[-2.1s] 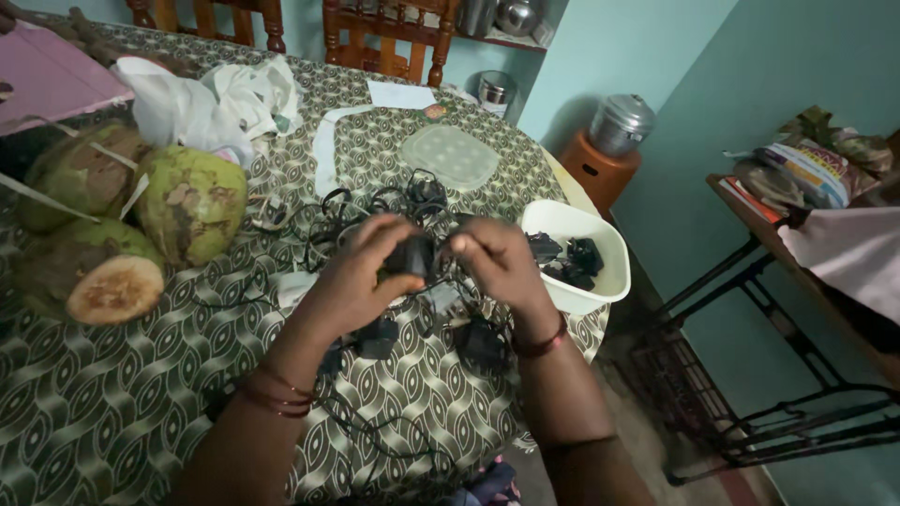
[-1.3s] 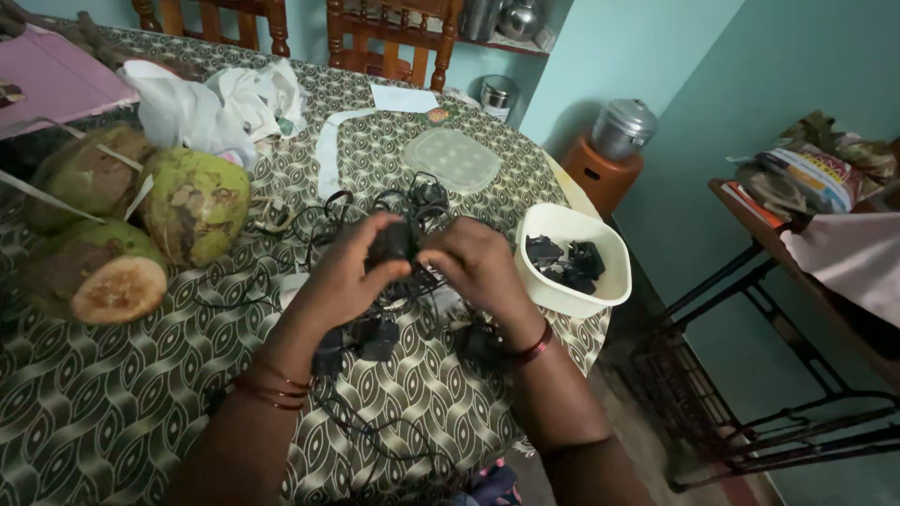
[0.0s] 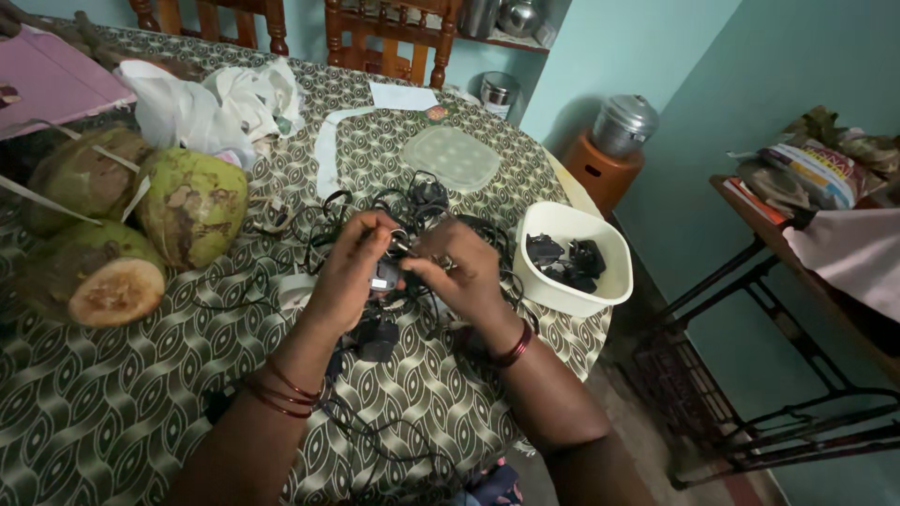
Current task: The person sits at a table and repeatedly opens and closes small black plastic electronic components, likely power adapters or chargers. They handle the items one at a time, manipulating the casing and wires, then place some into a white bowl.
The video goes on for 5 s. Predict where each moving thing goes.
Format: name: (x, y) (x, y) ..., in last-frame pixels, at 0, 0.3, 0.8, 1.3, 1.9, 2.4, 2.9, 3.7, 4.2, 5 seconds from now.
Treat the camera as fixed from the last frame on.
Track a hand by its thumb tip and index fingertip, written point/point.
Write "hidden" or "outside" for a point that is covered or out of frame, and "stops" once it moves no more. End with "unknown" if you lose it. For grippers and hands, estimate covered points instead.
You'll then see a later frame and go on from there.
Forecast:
black power adapter with wound cord: (385, 267) (383, 268) (382, 251) (381, 276) (381, 247) (374, 248) (373, 248) (381, 253) (384, 251) (392, 244)
left hand: (378, 232)/(390, 230) (371, 229)/(387, 230) (393, 252)/(393, 232) (379, 245)/(401, 238) (396, 263)/(378, 222) (392, 251)/(383, 227) (392, 247)/(381, 226) (394, 255)/(396, 243) (403, 259)/(392, 229) (408, 256)/(398, 207)
right hand: (404, 266)/(424, 253) (396, 271)/(406, 255) (409, 264)/(419, 252) (408, 283)/(411, 273) (411, 280)/(411, 249) (411, 278)/(409, 248) (413, 269)/(412, 245) (408, 267)/(406, 238) (414, 259)/(413, 233) (420, 255)/(425, 224)

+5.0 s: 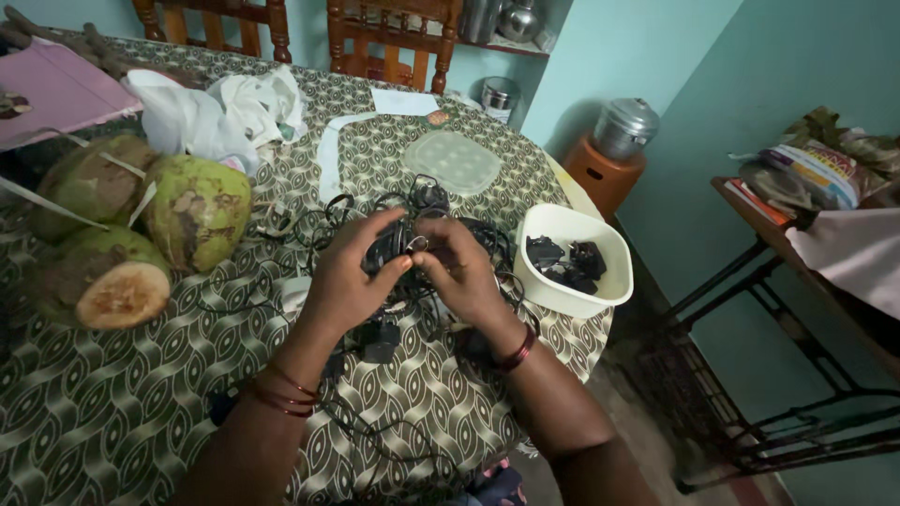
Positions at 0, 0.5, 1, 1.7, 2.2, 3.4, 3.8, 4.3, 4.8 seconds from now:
black power adapter with wound cord: (390, 247) (386, 249) (377, 247) (400, 252) (399, 260) (386, 269) stops
left hand: (406, 259)/(395, 211) (398, 252)/(394, 216) (347, 237)/(362, 213) (389, 243)/(390, 209) (385, 242)/(383, 235) (379, 237)/(386, 231) (378, 238)/(387, 232) (389, 248)/(396, 237) (392, 255)/(394, 241)
right hand: (418, 258)/(422, 227) (415, 270)/(420, 223) (383, 281)/(392, 211) (430, 261)/(424, 223) (435, 260)/(428, 241) (408, 281)/(407, 253) (409, 281)/(405, 268) (406, 278)/(409, 277) (415, 283)/(406, 266)

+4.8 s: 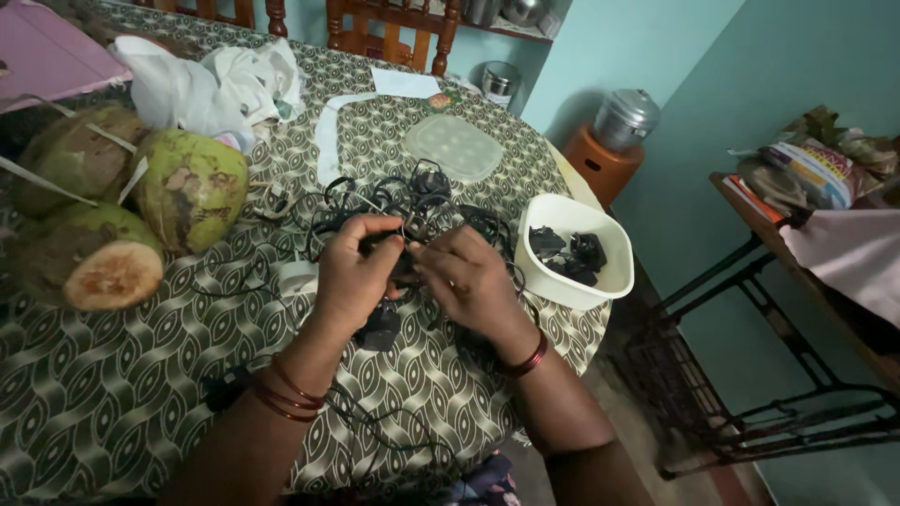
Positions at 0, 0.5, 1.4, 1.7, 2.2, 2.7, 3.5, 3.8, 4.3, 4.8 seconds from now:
left hand: (397, 240)/(399, 226) (392, 234)/(394, 227) (401, 240)/(399, 234) (424, 260)/(413, 237) (425, 257)/(411, 233) (417, 257)/(414, 237) (423, 273)/(404, 250) (421, 264)/(413, 227) (415, 246)/(404, 231) (400, 235)/(395, 223)
right hand: (422, 270)/(413, 253) (428, 266)/(424, 246) (421, 262)/(417, 231) (428, 254)/(446, 249) (431, 252)/(439, 238) (429, 257)/(441, 248) (433, 282)/(427, 256) (434, 265)/(438, 250) (459, 241)/(457, 235) (441, 263)/(444, 228)

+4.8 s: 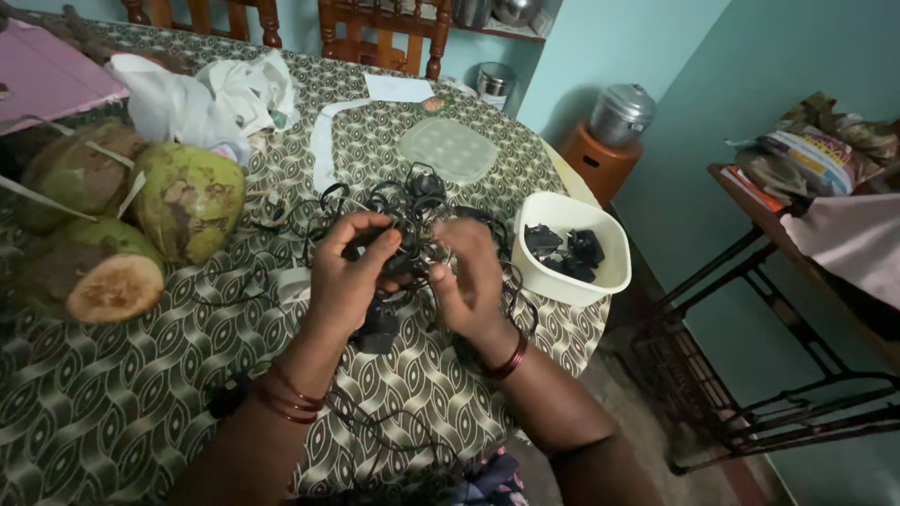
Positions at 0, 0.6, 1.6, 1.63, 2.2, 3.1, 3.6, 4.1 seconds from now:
black power adapter with wound cord: (398, 260) (415, 245) (579, 264) (577, 264) (575, 266) (568, 263) stops
black power adapter with long cord: (467, 347) (467, 347) (467, 347) (467, 347) (467, 347) (478, 336) (509, 237) (461, 239)
left hand: (393, 237)/(388, 225) (374, 227)/(380, 202) (443, 277)/(439, 264) (443, 277)/(438, 264) (425, 258)/(420, 248) (409, 257)/(403, 249) (421, 268)/(415, 238) (402, 260)/(411, 237)
right hand: (432, 264)/(436, 229) (395, 279)/(418, 210) (576, 251)/(572, 230) (575, 252)/(571, 234) (561, 256)/(565, 246) (483, 364)/(463, 317) (537, 227)/(507, 200) (484, 239)/(472, 212)

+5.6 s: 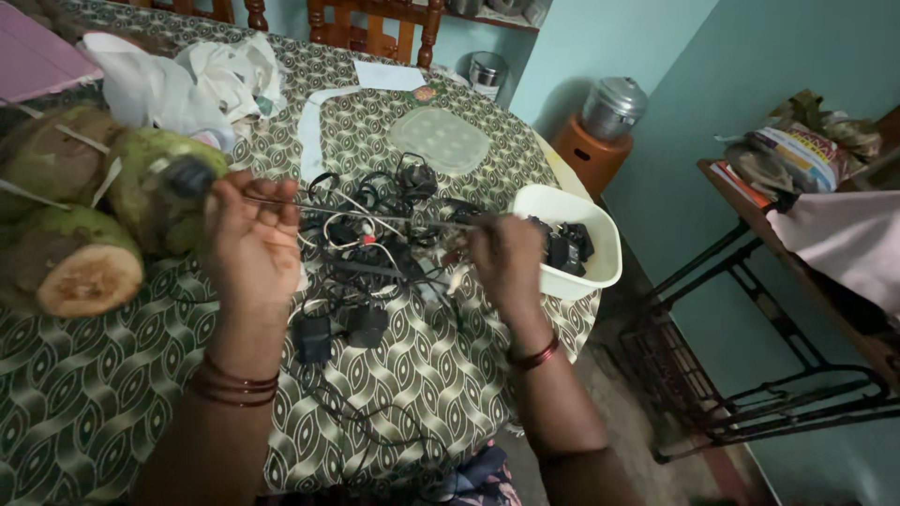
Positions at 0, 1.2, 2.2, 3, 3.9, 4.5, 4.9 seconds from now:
black power adapter with long cord: (188, 177) (374, 189) (366, 178) (400, 218) (374, 241) (343, 203) (394, 245)
left hand: (216, 183)/(242, 178) (378, 235)/(370, 240) (363, 222)/(375, 211) (408, 264)/(397, 230) (390, 258)/(385, 222) (340, 214)/(339, 178) (408, 261)/(399, 220)
right hand: (472, 232)/(475, 225) (481, 276)/(474, 266) (444, 215)/(421, 181) (412, 246)/(426, 206) (434, 244)/(430, 235) (409, 251)/(402, 234) (420, 241)/(426, 229)

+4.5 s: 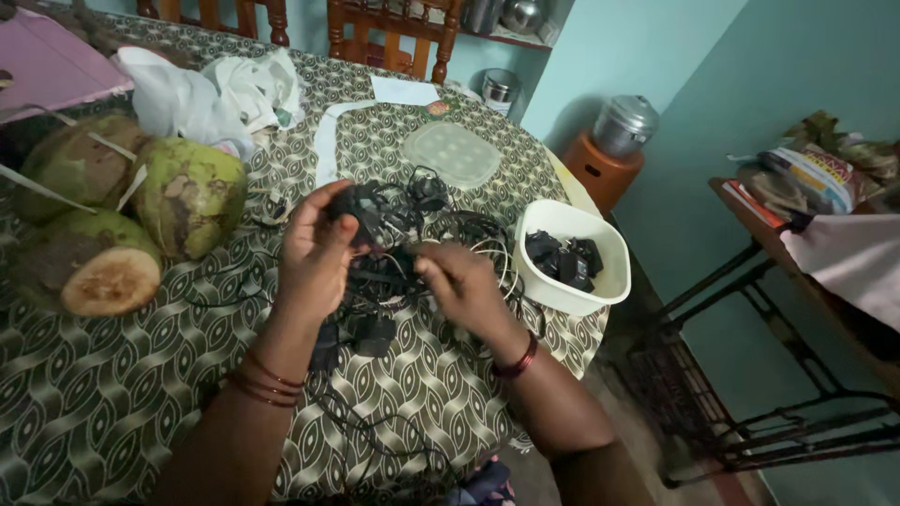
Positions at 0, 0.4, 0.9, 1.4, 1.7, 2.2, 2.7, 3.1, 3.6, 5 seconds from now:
black power adapter with long cord: (357, 215) (405, 257) (386, 228) (416, 281) (397, 237) (403, 269) (369, 232) (391, 270) (381, 243) (398, 269)
left hand: (354, 225)/(354, 191) (418, 273)/(411, 233) (382, 238)/(382, 206) (430, 301)/(429, 262) (387, 248)/(388, 214) (416, 287)/(417, 250) (388, 238)/(371, 207) (403, 282)/(405, 248) (391, 238)/(386, 211) (397, 252)/(400, 234)
right hand: (419, 264)/(414, 247) (431, 254)/(437, 243) (420, 260)/(415, 242) (442, 257)/(439, 248) (430, 257)/(427, 242) (430, 262)/(438, 251) (410, 280)/(403, 261) (418, 276)/(422, 265) (419, 265)/(422, 250) (438, 263)/(442, 246)

